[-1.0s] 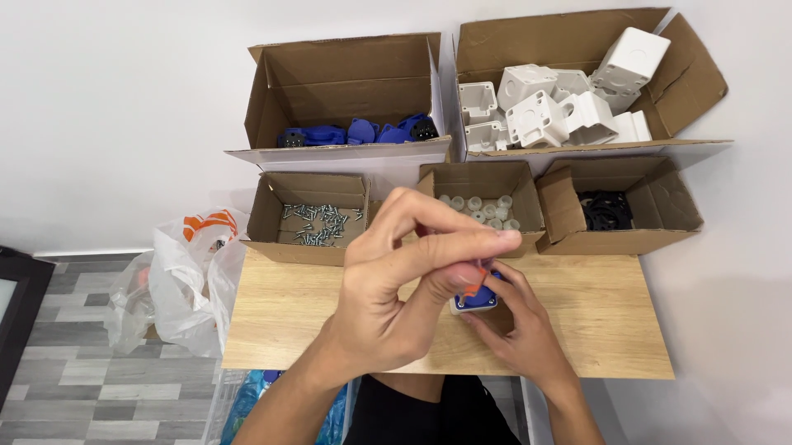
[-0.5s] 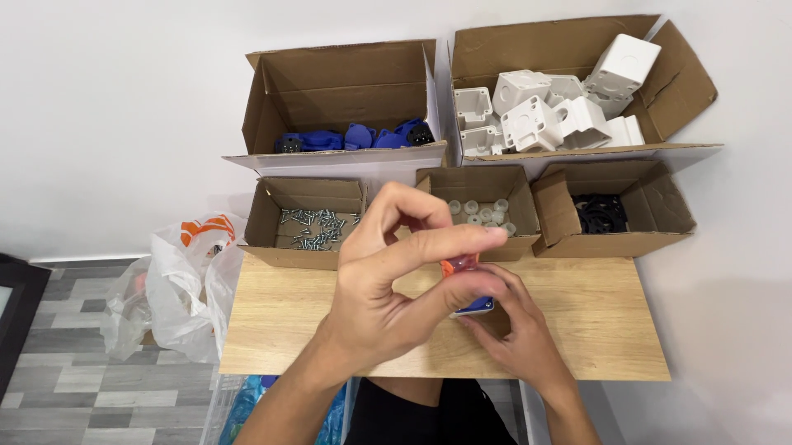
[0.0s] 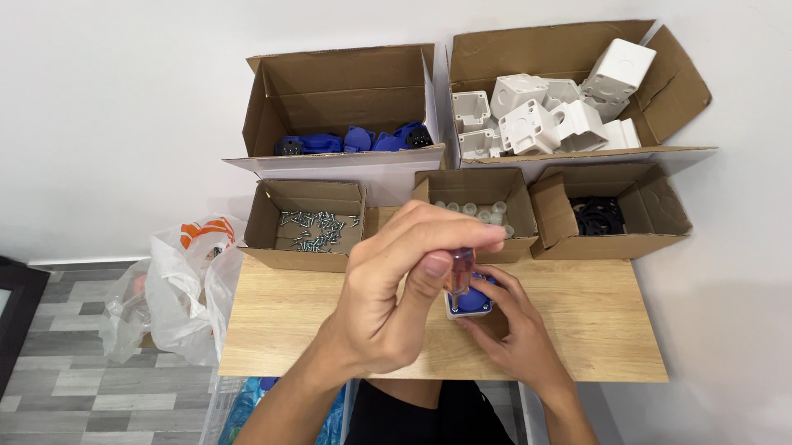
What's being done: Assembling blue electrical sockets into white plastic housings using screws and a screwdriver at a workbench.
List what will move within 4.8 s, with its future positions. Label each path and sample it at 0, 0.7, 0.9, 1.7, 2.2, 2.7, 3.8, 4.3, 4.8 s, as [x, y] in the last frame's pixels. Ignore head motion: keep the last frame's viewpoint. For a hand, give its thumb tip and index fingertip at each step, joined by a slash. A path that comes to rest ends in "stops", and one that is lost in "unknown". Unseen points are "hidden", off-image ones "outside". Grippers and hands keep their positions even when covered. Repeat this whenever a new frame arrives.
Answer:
left hand: [443, 260]/[494, 238] [450, 254]/[499, 238] [487, 278]/[496, 238] [463, 268]/[493, 218] [451, 250]/[498, 219] [493, 276]/[499, 224] [456, 255]/[498, 227] [485, 280]/[489, 221] [466, 266]/[483, 211]

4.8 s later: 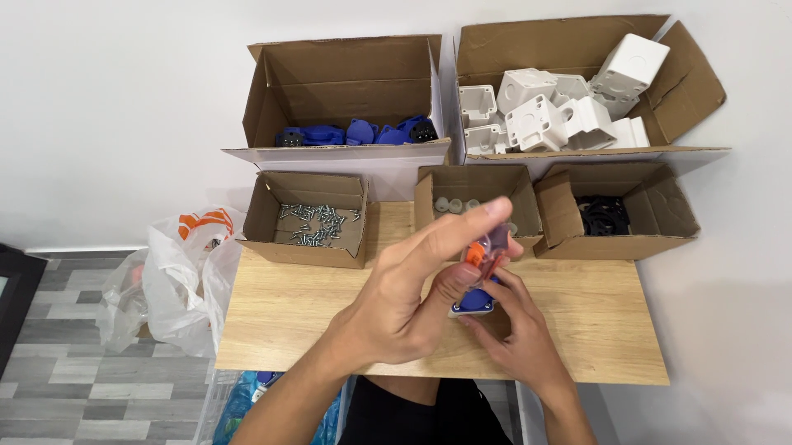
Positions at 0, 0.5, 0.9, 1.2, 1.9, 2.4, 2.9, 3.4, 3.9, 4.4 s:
orange-handled screwdriver: [478, 266] [476, 263] [480, 271] [482, 271] [473, 275] [475, 273] [484, 274] [472, 264] [423, 255] [342, 302]
left hand: [474, 267]/[494, 210] [499, 271]/[496, 211] [485, 279]/[512, 228] [496, 276]/[511, 226] [501, 281]/[506, 230] [465, 264]/[504, 230] [479, 269]/[511, 232] [464, 260]/[503, 216] [435, 267]/[421, 201] [345, 316]/[322, 333]

